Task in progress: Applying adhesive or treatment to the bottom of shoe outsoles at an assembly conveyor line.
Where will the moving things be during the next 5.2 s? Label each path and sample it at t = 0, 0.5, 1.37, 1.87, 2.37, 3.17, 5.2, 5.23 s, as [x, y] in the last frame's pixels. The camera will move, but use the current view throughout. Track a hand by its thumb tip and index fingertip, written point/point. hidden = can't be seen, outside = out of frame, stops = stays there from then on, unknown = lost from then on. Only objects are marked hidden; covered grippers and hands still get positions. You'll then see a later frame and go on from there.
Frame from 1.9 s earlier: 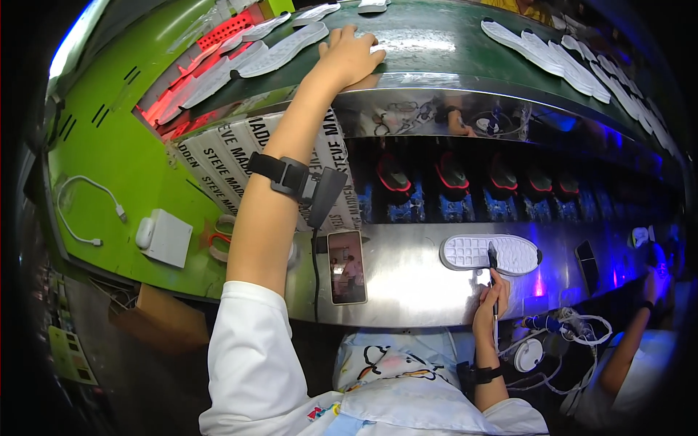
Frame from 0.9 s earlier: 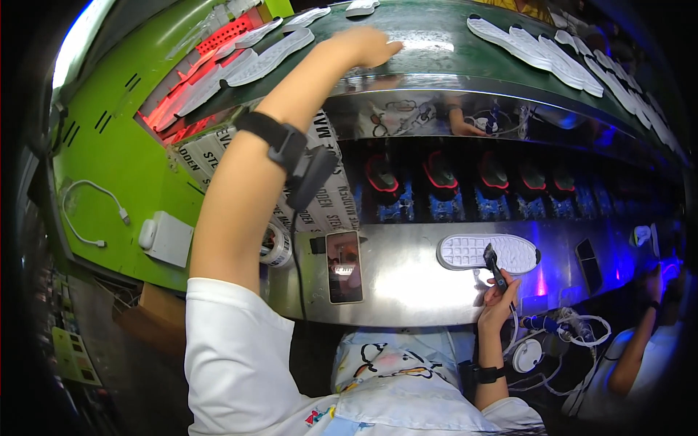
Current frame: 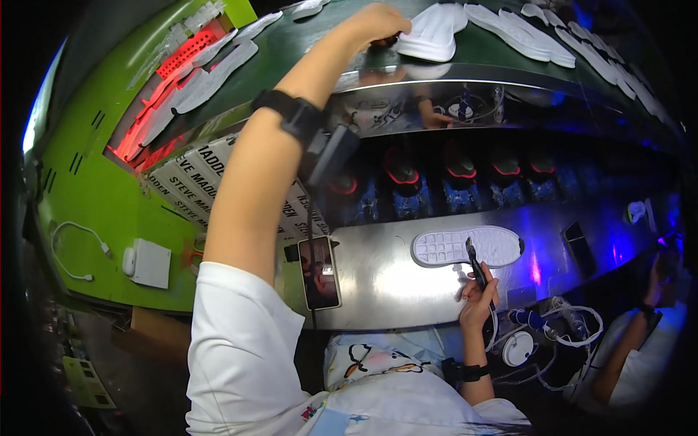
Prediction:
black glue brush with tube: [479, 272] [472, 310] [391, 346] [411, 332] [450, 316] [406, 338] [463, 337] [491, 335]
white shoe outsole: [433, 31] [392, 246] [386, 263] [423, 307] [410, 290] [394, 260] [389, 229] [376, 198]
left hand: [421, 5]/[427, 7] [358, 255]/[391, 252] [366, 262]/[399, 262] [421, 284]/[431, 295] [386, 259]/[422, 264] [379, 251]/[420, 248] [385, 192]/[419, 205] [369, 154]/[410, 164]
right hand: [497, 280]/[479, 266] [455, 318]/[458, 299] [379, 347]/[372, 338] [400, 345]/[388, 336] [437, 330]/[431, 317] [400, 324]/[394, 319] [516, 346]/[484, 334] [542, 361]/[500, 344]

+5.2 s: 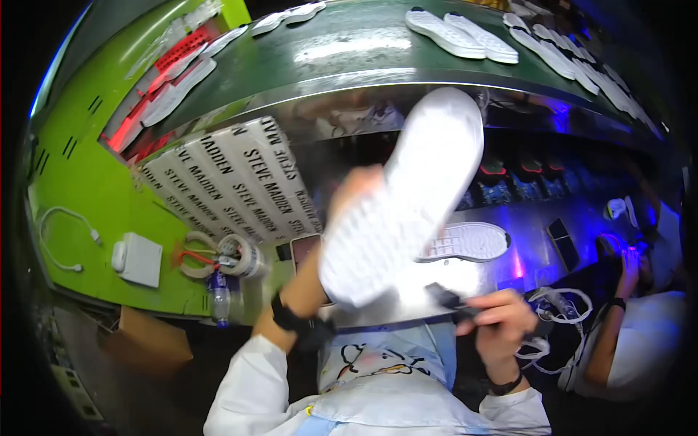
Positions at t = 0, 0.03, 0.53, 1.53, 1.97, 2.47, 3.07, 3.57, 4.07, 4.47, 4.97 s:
black glue brush with tube: [467, 310] [493, 302] [486, 295] [448, 287] [407, 320] [413, 324] [427, 313] [397, 344] [431, 329] [425, 342] [453, 330]
white shoe outsole: [404, 198] [392, 167] [237, 58] stops
white shoe outsole: [444, 34] [444, 34] [446, 38] [412, 284] [393, 258] [427, 290] [406, 276] [399, 266] [417, 266] [440, 295] [430, 304]
left hand: [385, 181]/[416, 193] [373, 145]/[408, 155] [481, 66]/[468, 54] [386, 281]/[419, 284] [369, 259]/[400, 256] [411, 271]/[427, 278] [388, 270]/[421, 265] [383, 261]/[417, 256] [392, 255]/[427, 260] [428, 275]/[443, 286] [435, 284]/[441, 286]
right hand: [518, 310]/[485, 305] [544, 320]/[502, 310] [484, 306]/[488, 288] [443, 283]/[442, 272] [389, 324]/[382, 312] [400, 336]/[390, 326] [427, 312]/[424, 297] [393, 336]/[387, 326] [409, 333]/[404, 333] [413, 343]/[410, 337] [441, 334]/[438, 331]

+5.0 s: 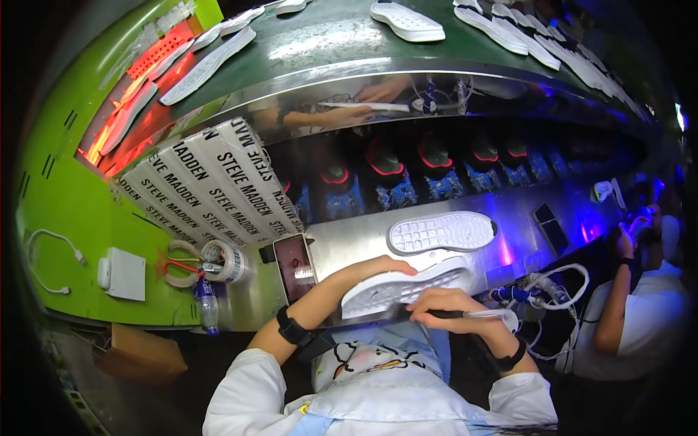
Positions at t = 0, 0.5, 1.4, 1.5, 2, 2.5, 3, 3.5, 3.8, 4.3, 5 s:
black glue brush with tube: [436, 313] [453, 278] [479, 267] [478, 267] [474, 266] [436, 304] [374, 321] [391, 334] [412, 337] [435, 287] [407, 326]
white shoe outsole: [408, 289] [397, 278] [232, 54] stops
white shoe outsole: [408, 22] [408, 22] [408, 22] [408, 22] [366, 24] [369, 270] [378, 263] [395, 259] [412, 306] [404, 264] [396, 243]
left hand: [412, 269]/[419, 272] [390, 256]/[406, 267] [291, 96]/[329, 84] [366, 45]/[384, 37] [349, 22]/[340, 18] [338, 276]/[377, 269] [352, 267]/[382, 264] [366, 253]/[398, 260] [409, 278]/[415, 294] [378, 262]/[415, 254] [366, 243]/[409, 240]
right hand: [425, 318]/[422, 316] [460, 287]/[451, 290] [492, 263]/[479, 265] [476, 266]/[472, 259] [475, 272]/[473, 258] [432, 306]/[430, 293] [374, 322]/[369, 312] [386, 340]/[376, 331] [403, 344]/[390, 337] [422, 289]/[419, 274] [393, 323]/[387, 324]

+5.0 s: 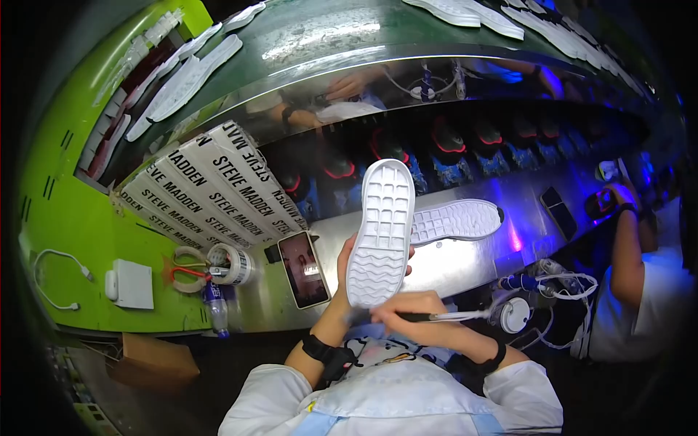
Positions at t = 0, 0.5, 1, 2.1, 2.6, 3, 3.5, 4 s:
black glue brush with tube: [401, 316] [415, 320] [415, 322] [469, 291] [448, 288] [419, 311] [425, 317] [420, 316]
white shoe outsole: [382, 233] [419, 249] [431, 276] [399, 277] [402, 247] [409, 240] [424, 257] [418, 247]
left hand: [355, 236]/[398, 229] [383, 237]/[422, 247] [425, 258]/[438, 262] [405, 256]/[410, 266] [383, 241]/[414, 241] [375, 237]/[418, 240] [394, 260]/[428, 253] [381, 250]/[420, 249]
right hand: [386, 314]/[380, 315] [403, 320]/[399, 318] [407, 329]/[403, 320] [453, 291]/[448, 296] [452, 278]/[441, 288] [406, 302]/[399, 307] [410, 309]/[409, 317] [412, 302]/[403, 315]

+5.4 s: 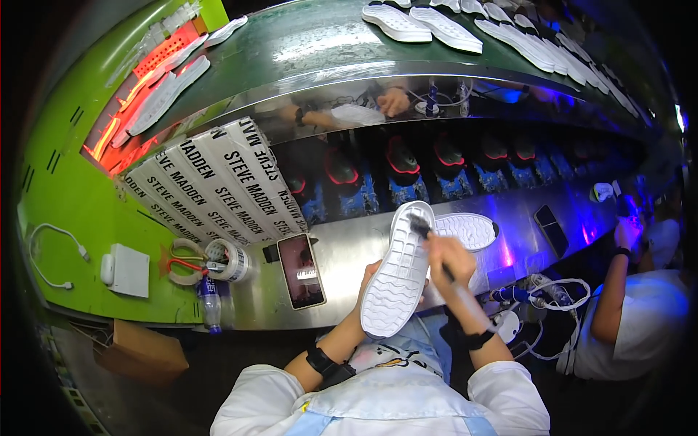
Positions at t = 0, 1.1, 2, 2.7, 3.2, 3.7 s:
black glue brush with tube: [441, 259] [483, 273] [429, 271] [402, 326] [412, 328] [446, 269]
white shoe outsole: [398, 269] [213, 62] stops
white shoe outsole: [397, 23] [400, 28] [397, 277] [394, 254] [413, 304] [401, 268]
left hand: [382, 262]/[415, 262] [412, 14]/[403, 13] [361, 271]/[396, 269] [364, 243]/[400, 251] [419, 288]/[423, 300] [378, 263]/[418, 258]
right hand: [437, 246]/[430, 251] [480, 284]/[484, 264] [414, 287]/[413, 273] [387, 333]/[380, 319] [407, 338]/[396, 330] [425, 281]/[424, 267]

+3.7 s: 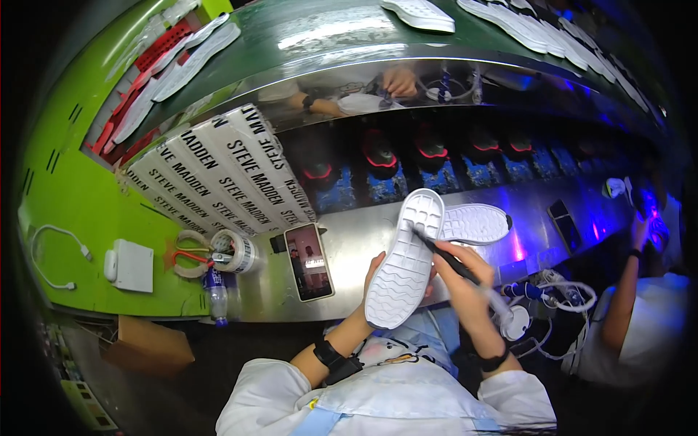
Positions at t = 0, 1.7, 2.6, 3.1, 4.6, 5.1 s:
black glue brush with tube: [450, 259] [447, 316] [445, 316] [429, 330] [442, 325] [472, 303]
white shoe outsole: [406, 259] [441, 266] [447, 270] [440, 281] [422, 285] [417, 288]
left hand: [382, 255]/[423, 249] [420, 255]/[444, 261] [429, 257]/[455, 261] [441, 270]/[457, 267] [432, 271]/[439, 264] [427, 278]/[436, 271]
right hand: [430, 272]/[428, 258] [431, 312]/[424, 312] [428, 308]/[425, 312] [421, 332]/[420, 327] [429, 325]/[425, 330] [464, 300]/[456, 304]

